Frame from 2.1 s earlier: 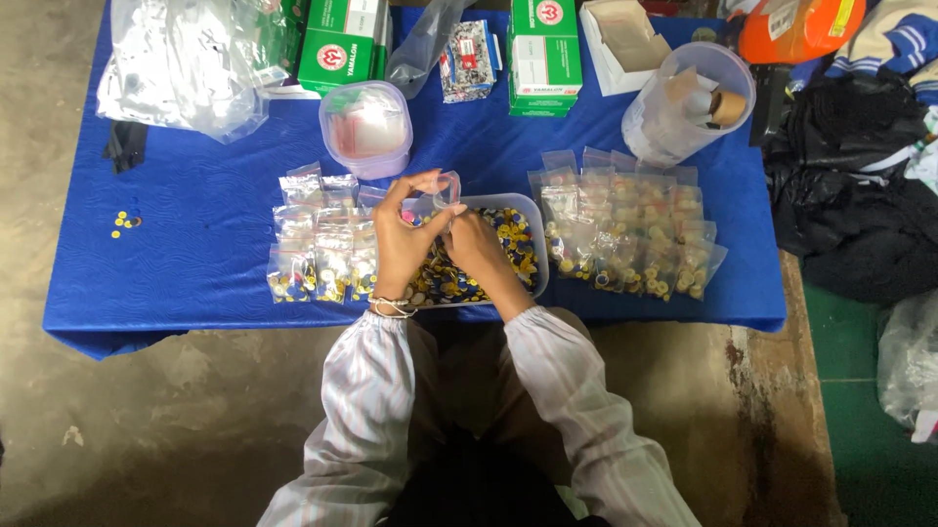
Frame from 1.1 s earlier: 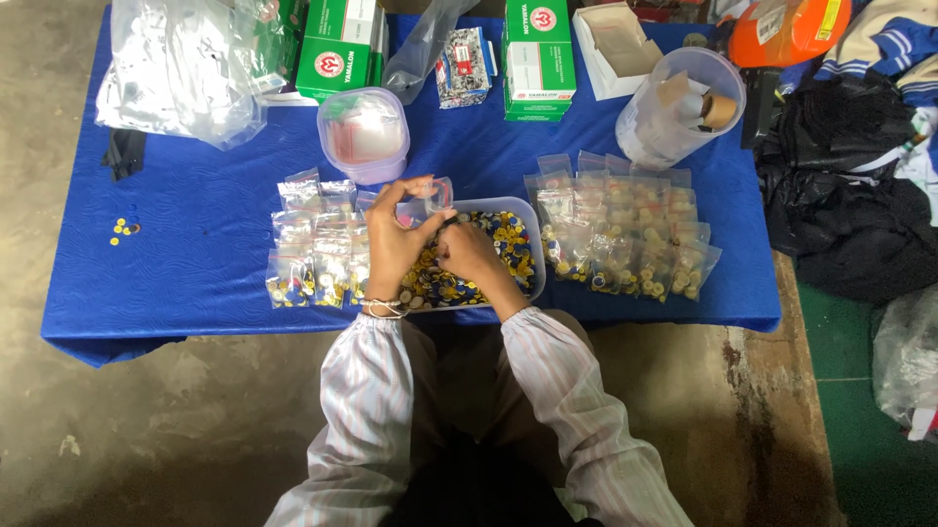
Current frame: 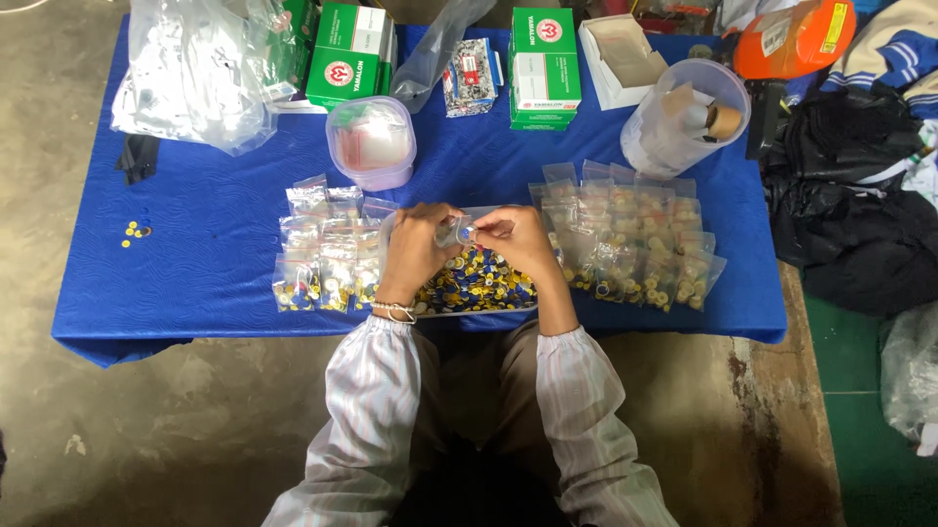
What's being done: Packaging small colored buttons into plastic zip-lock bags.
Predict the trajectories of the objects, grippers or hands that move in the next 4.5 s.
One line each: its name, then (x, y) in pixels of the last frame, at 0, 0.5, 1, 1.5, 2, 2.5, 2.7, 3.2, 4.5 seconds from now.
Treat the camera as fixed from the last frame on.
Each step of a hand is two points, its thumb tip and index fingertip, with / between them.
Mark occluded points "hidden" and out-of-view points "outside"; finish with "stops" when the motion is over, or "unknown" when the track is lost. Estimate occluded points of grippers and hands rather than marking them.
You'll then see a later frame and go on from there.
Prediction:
small clear zip-lock bag: (453, 231) (455, 232) (445, 212) (442, 210) (445, 210) (438, 216) (441, 220) (450, 227) (444, 208)
small yellow button: hidden hidden hidden hidden hidden (457, 229) (472, 220) (474, 219) (460, 225)
left hand: (461, 252)/(463, 217) (463, 253)/(464, 217) (465, 218)/(447, 191) (466, 219)/(443, 186) (465, 220)/(445, 182) (444, 227)/(436, 197) (445, 235)/(440, 205) (465, 245)/(460, 211) (459, 214)/(443, 187)
right hand: (475, 238)/(473, 223) (480, 229)/(471, 216) (504, 191)/(502, 182) (485, 227)/(479, 227) (457, 246)/(461, 238) (455, 236)/(455, 226) (476, 222)/(473, 209) (469, 229)/(463, 211) (493, 202)/(488, 200)

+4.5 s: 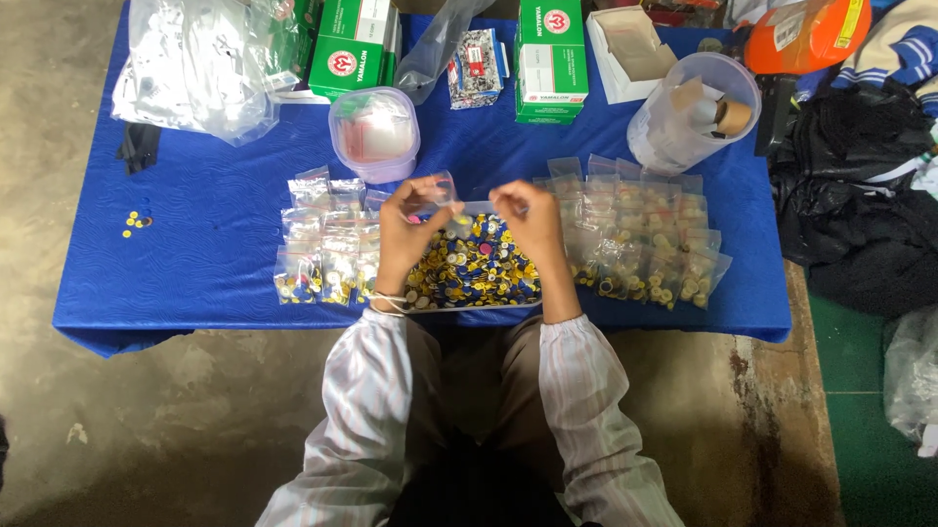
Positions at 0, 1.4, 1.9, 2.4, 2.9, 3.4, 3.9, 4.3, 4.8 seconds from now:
small clear zip-lock bag: (447, 202) (457, 216) (462, 208) (484, 205) (482, 204) (460, 214) (457, 215) (456, 208) (446, 205)
left hand: (462, 208)/(446, 181) (460, 235)/(452, 202) (477, 222)/(462, 200) (474, 236)/(471, 238) (448, 225)/(459, 208) (473, 230)/(466, 200) (467, 221)/(461, 202) (470, 214)/(454, 184) (465, 216)/(442, 178)
right hand: (497, 197)/(492, 194) (481, 206)/(478, 193) (477, 202)/(472, 205) (502, 184)/(498, 188) (501, 187)/(495, 189) (468, 219)/(464, 212) (462, 217)/(465, 210) (474, 229)/(479, 230) (441, 260)/(450, 260)

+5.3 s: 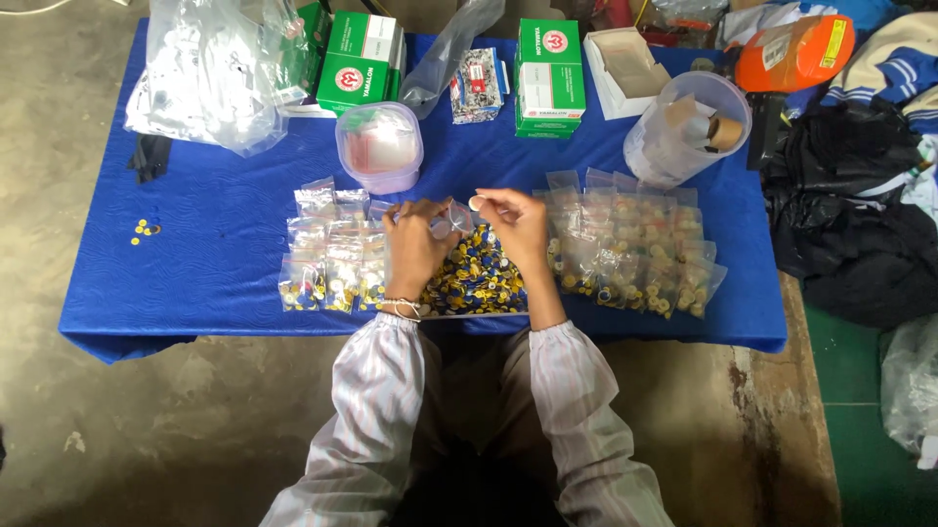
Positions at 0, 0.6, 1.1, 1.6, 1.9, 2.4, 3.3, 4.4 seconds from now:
small clear zip-lock bag: (454, 220) (458, 223) (441, 205) (440, 207) (442, 209) (454, 224) (460, 223) (479, 213)
round white button: (476, 202) (459, 220) hidden hidden hidden hidden hidden hidden
left hand: (455, 234)/(451, 202) (462, 234)/(454, 203) (455, 210)/(436, 178) (455, 212)/(435, 179) (453, 219)/(440, 184) (465, 239)/(460, 207) (470, 242)/(461, 209) (476, 235)/(470, 233)
right hand: (476, 199)/(476, 190) (471, 205)/(470, 201) (461, 234)/(458, 235) (451, 252)/(462, 253) (463, 233)/(461, 229) (477, 211)/(475, 196) (478, 206)/(479, 193) (493, 199)/(490, 196)

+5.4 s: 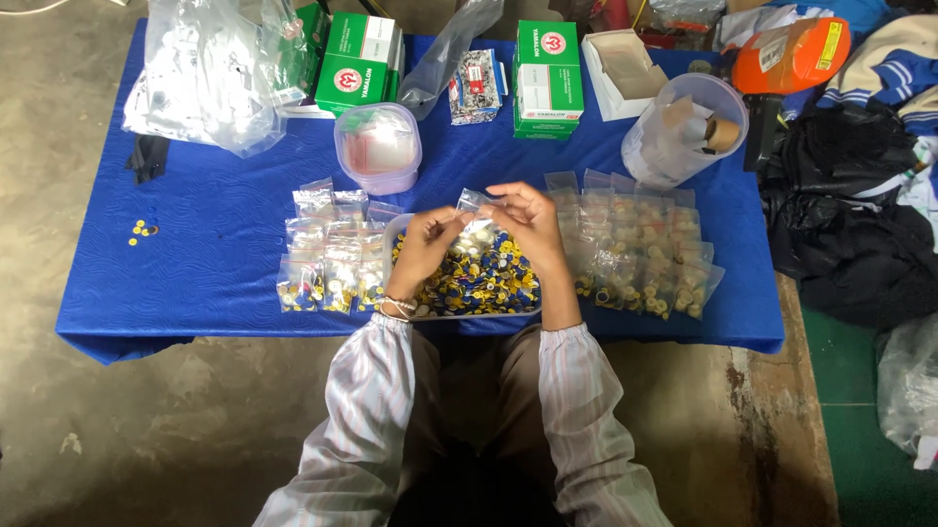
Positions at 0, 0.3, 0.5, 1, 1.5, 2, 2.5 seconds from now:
small clear zip-lock bag: (476, 220) (470, 228) (469, 232) (479, 233) (468, 228) (469, 209) (326, 246)
left hand: (470, 217)/(478, 218) (469, 216)/(465, 222) (467, 220)/(468, 219) (464, 216)/(475, 209) (443, 210)/(453, 204) (455, 216)/(455, 204) (300, 249)/(303, 245)
right hand: (482, 210)/(484, 195) (481, 223)/(477, 218) (476, 230)/(476, 224) (489, 215)/(490, 216) (485, 224)/(483, 226) (493, 233)/(487, 225) (494, 218)/(502, 202)

